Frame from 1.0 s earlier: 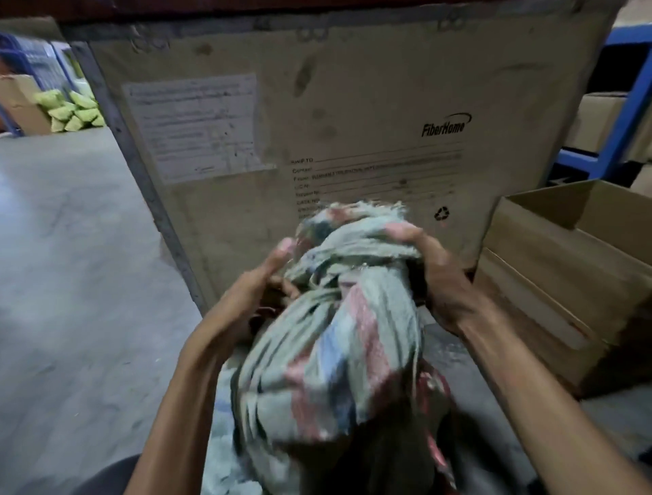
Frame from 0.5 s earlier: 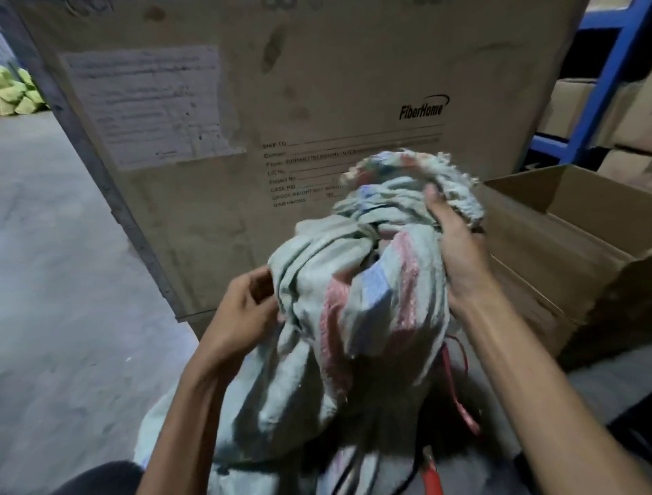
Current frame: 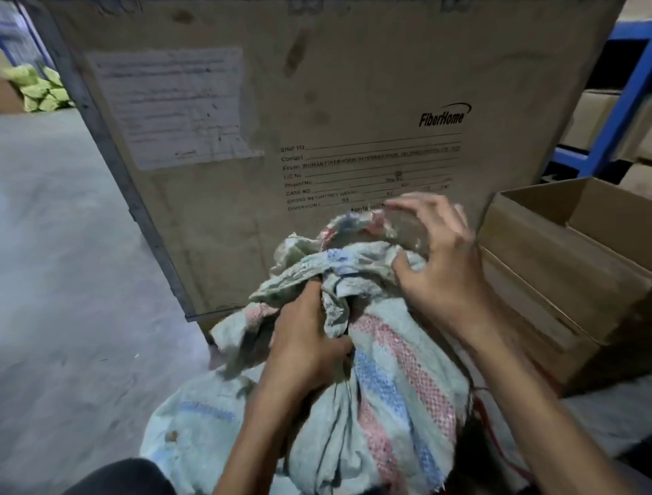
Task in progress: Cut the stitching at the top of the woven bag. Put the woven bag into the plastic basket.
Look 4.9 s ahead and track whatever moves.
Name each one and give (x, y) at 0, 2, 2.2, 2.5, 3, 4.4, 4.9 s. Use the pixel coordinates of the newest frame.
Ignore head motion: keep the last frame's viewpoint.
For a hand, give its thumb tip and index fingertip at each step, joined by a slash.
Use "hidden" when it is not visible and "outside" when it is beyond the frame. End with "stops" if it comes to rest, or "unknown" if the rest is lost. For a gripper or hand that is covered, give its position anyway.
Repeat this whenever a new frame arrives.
green striped woven bag: (336, 367) hidden (343, 259) (311, 52) hidden hidden hidden

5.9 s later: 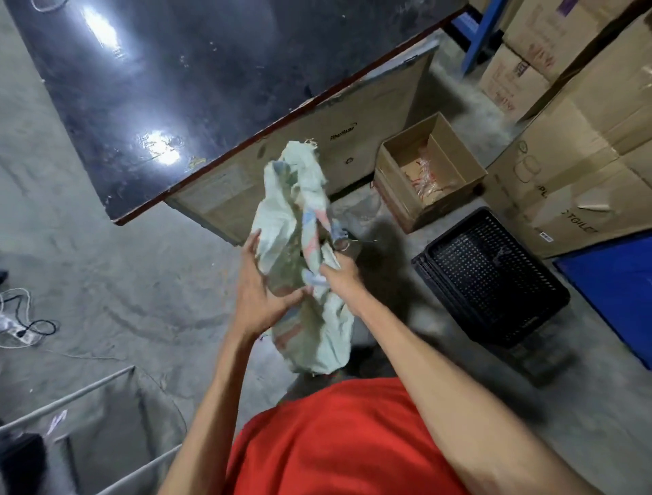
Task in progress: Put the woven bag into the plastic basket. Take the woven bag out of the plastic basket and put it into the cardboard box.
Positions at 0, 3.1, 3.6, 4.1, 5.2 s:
green striped woven bag: (304, 260) hidden hidden outside (489, 318)

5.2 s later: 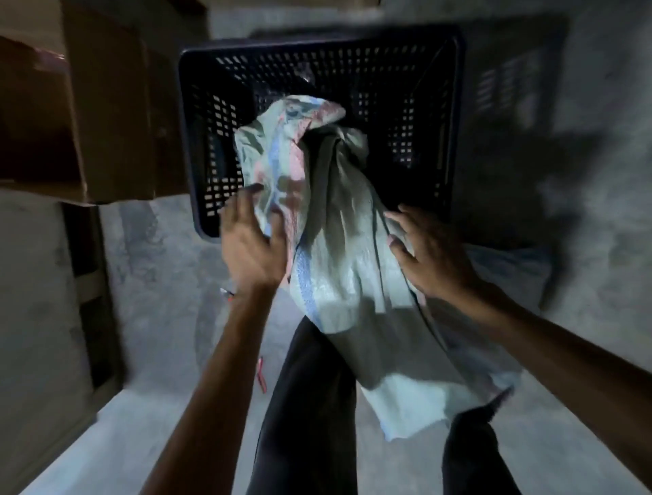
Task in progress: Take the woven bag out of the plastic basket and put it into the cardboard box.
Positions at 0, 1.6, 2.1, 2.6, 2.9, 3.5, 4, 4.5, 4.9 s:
green striped woven bag: (357, 270) hidden hidden (404, 374) (402, 360) (400, 339) (392, 351) outside hidden

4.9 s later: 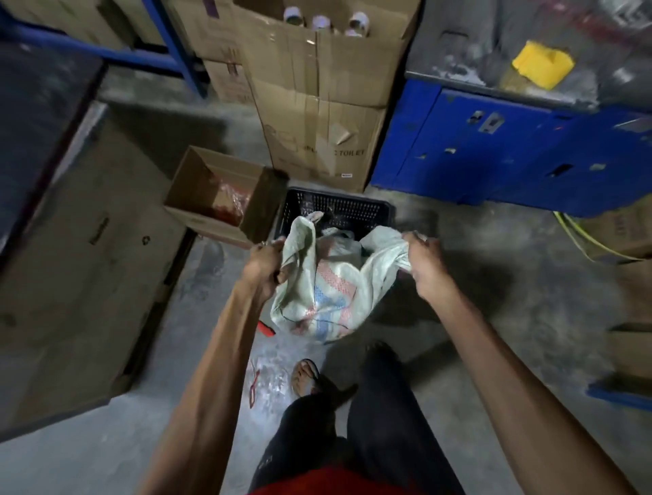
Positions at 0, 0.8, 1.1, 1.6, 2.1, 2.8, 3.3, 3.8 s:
green striped woven bag: (331, 281) (344, 136) (337, 120) outside outside outside outside outside
left hand: (279, 247)/(289, 252) (268, 31)/(283, 13) outside outside outside unknown
right hand: (402, 235)/(398, 241) outside/(448, 4) outside outside unknown

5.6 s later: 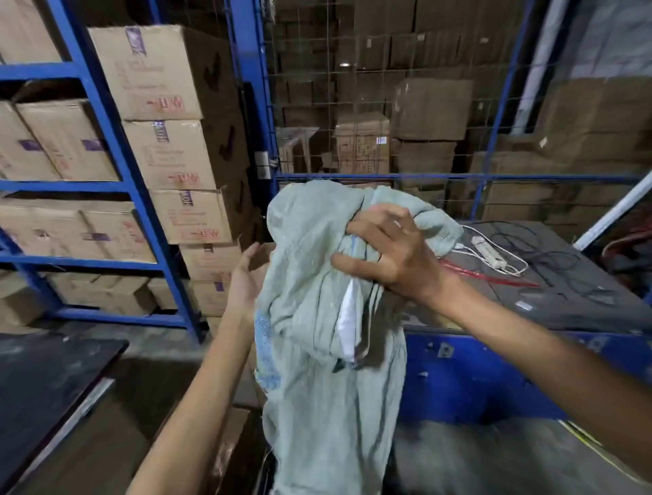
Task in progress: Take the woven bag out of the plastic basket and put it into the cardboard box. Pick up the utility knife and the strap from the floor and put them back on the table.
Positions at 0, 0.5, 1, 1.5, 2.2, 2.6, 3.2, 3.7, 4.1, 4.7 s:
green striped woven bag: (331, 316) (302, 274) (269, 278) (171, 347) (180, 422) (189, 438) (192, 456) stops
left hand: (263, 243)/(289, 244) (283, 266)/(281, 262) (242, 281)/(237, 281) (172, 374)/(133, 373) (180, 445)/(168, 458) (192, 457)/(185, 476) outside outside outside outside
right hand: (357, 232)/(334, 238) (330, 295)/(363, 225) (303, 299)/(298, 280) (193, 348)/(198, 348) (189, 428)/(199, 409) (211, 450)/(214, 447) outside outside outside outside

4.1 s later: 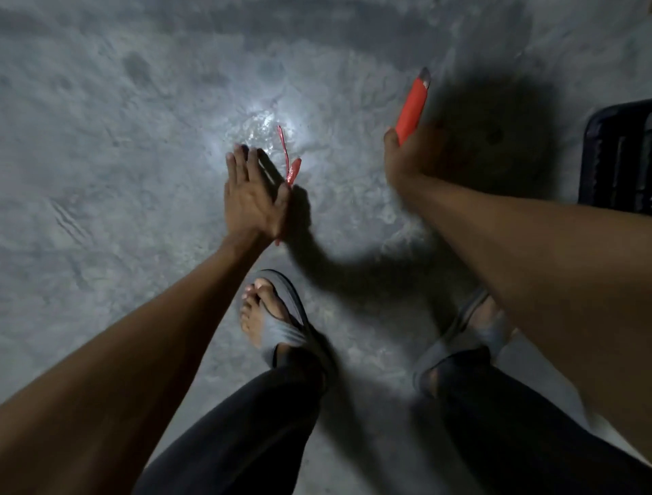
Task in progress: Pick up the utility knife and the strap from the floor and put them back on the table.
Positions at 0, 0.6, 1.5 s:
orange-red utility knife: (412, 110) (410, 126) hidden
left hand: (286, 181)/(245, 150) (287, 157)/(268, 131) unknown
right hand: (391, 128)/(431, 121) (402, 131)/(415, 129) unknown

